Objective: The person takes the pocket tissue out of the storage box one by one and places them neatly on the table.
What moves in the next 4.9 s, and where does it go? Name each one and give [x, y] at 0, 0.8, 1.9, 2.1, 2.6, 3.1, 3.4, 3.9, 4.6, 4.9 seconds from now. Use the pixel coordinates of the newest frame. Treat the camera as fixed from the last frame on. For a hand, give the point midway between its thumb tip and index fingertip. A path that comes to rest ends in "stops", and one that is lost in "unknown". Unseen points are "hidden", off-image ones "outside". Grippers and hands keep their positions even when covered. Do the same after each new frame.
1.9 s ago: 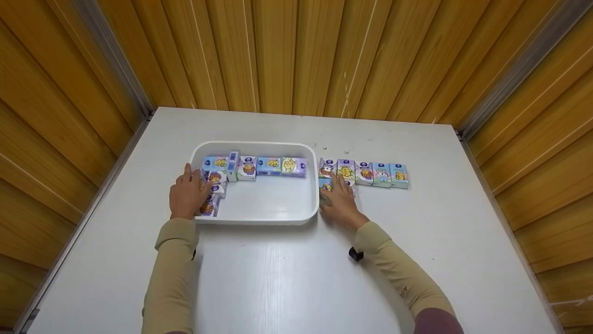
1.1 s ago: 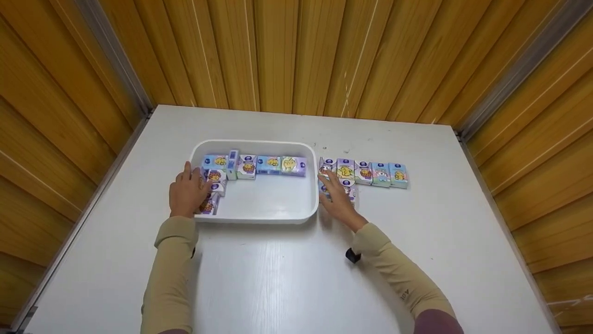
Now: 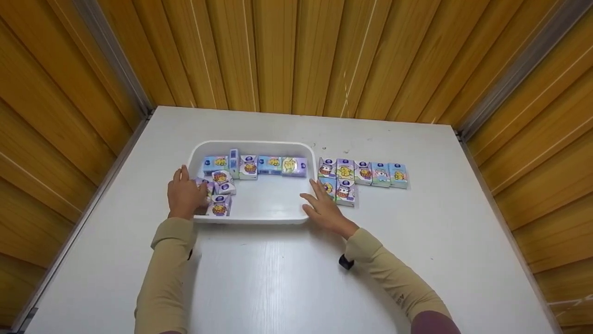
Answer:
purple tissue pack with brown cartoon: [220, 207] [254, 206] [286, 206] stops
purple tissue pack with yellow cartoon: [207, 190] [237, 201] [260, 209] stops
purple tissue pack with brown cartoon: [222, 181] [237, 184] [290, 184] stops
left hand: [202, 187] [236, 197] [288, 199] [281, 194] [222, 173] [201, 180] stops
right hand: [307, 203] [307, 204] [306, 204] [306, 204] [305, 204] [306, 204] [306, 202] [293, 199] [287, 207] [287, 206]

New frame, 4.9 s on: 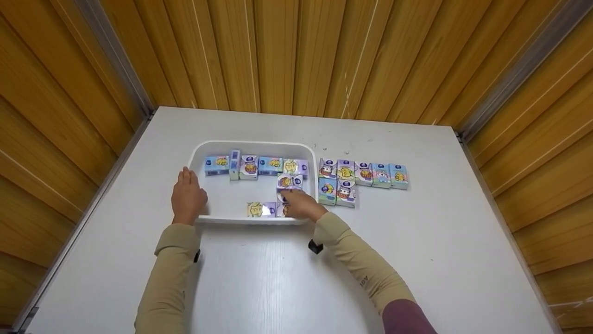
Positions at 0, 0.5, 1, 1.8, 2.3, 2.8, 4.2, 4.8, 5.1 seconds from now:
purple tissue pack with brown cartoon: [284, 206] [285, 207] [284, 206] [304, 188] [344, 183] [368, 189] [365, 195] stops
right hand: [288, 206] [288, 205] [289, 200] [314, 178] [353, 173] [384, 179] [380, 186] [387, 184] [381, 179]

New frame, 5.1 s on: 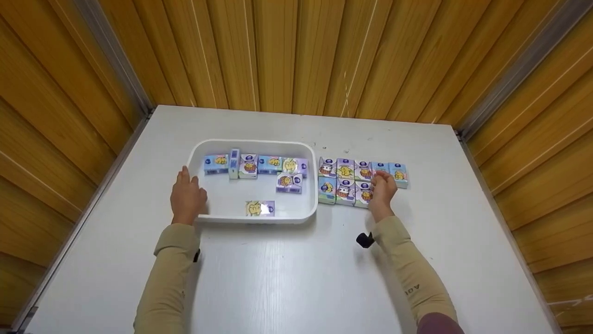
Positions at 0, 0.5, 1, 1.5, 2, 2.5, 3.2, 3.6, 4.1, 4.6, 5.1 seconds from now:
purple tissue pack with yellow cartoon: [260, 208] [260, 208] [260, 208] [260, 208] [259, 208] [259, 208] [258, 206] [259, 205] [263, 201] [275, 199] [290, 189]
right hand: [381, 178] [340, 173] [294, 189] [270, 205] [268, 211] [268, 211] [271, 215] [274, 210] [270, 197] [282, 189] [301, 179]

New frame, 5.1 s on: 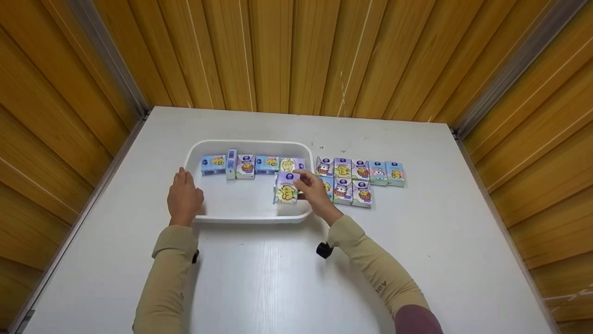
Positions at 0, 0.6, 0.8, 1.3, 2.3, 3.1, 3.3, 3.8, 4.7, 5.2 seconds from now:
purple tissue pack with yellow cartoon: [287, 188] [325, 180] [337, 180] [360, 182] [381, 188] [380, 193] stops
right hand: [298, 179] [338, 167] [349, 168] [374, 172] [397, 182] [395, 188] [395, 189] [397, 183] [364, 169] [325, 174]

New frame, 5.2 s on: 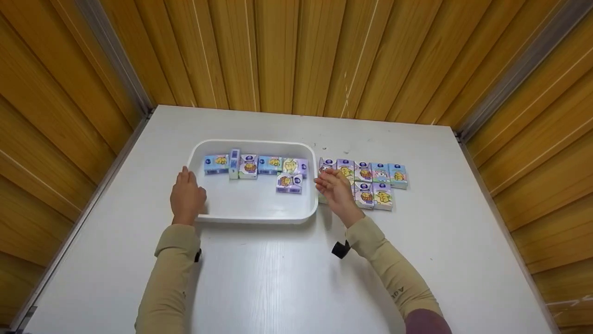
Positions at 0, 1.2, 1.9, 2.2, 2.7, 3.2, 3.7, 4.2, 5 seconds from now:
purple tissue pack with brown cartoon: [289, 184] [289, 184] [289, 180] [289, 179] [289, 181] [292, 181] [290, 180] [287, 183] [313, 176]
right hand: [328, 175] [296, 189] [295, 186] [297, 183] [300, 183] [301, 183] [300, 181] [299, 181] [324, 174]

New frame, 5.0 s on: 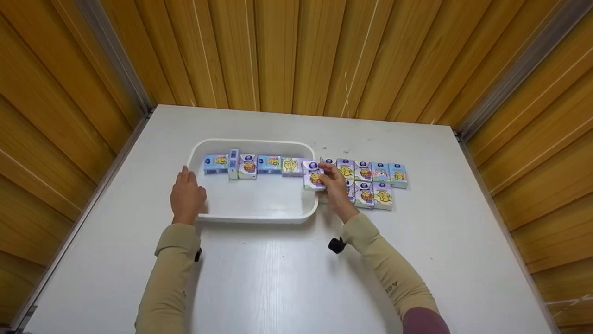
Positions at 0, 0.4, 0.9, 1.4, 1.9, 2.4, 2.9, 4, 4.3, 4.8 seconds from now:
purple tissue pack with brown cartoon: [313, 175] [346, 176] [377, 179] [398, 187] [404, 194] stops
right hand: [324, 173] [355, 174] [389, 180] [413, 189] [420, 197] [419, 200] [421, 200] [397, 174] [379, 168] [348, 162]

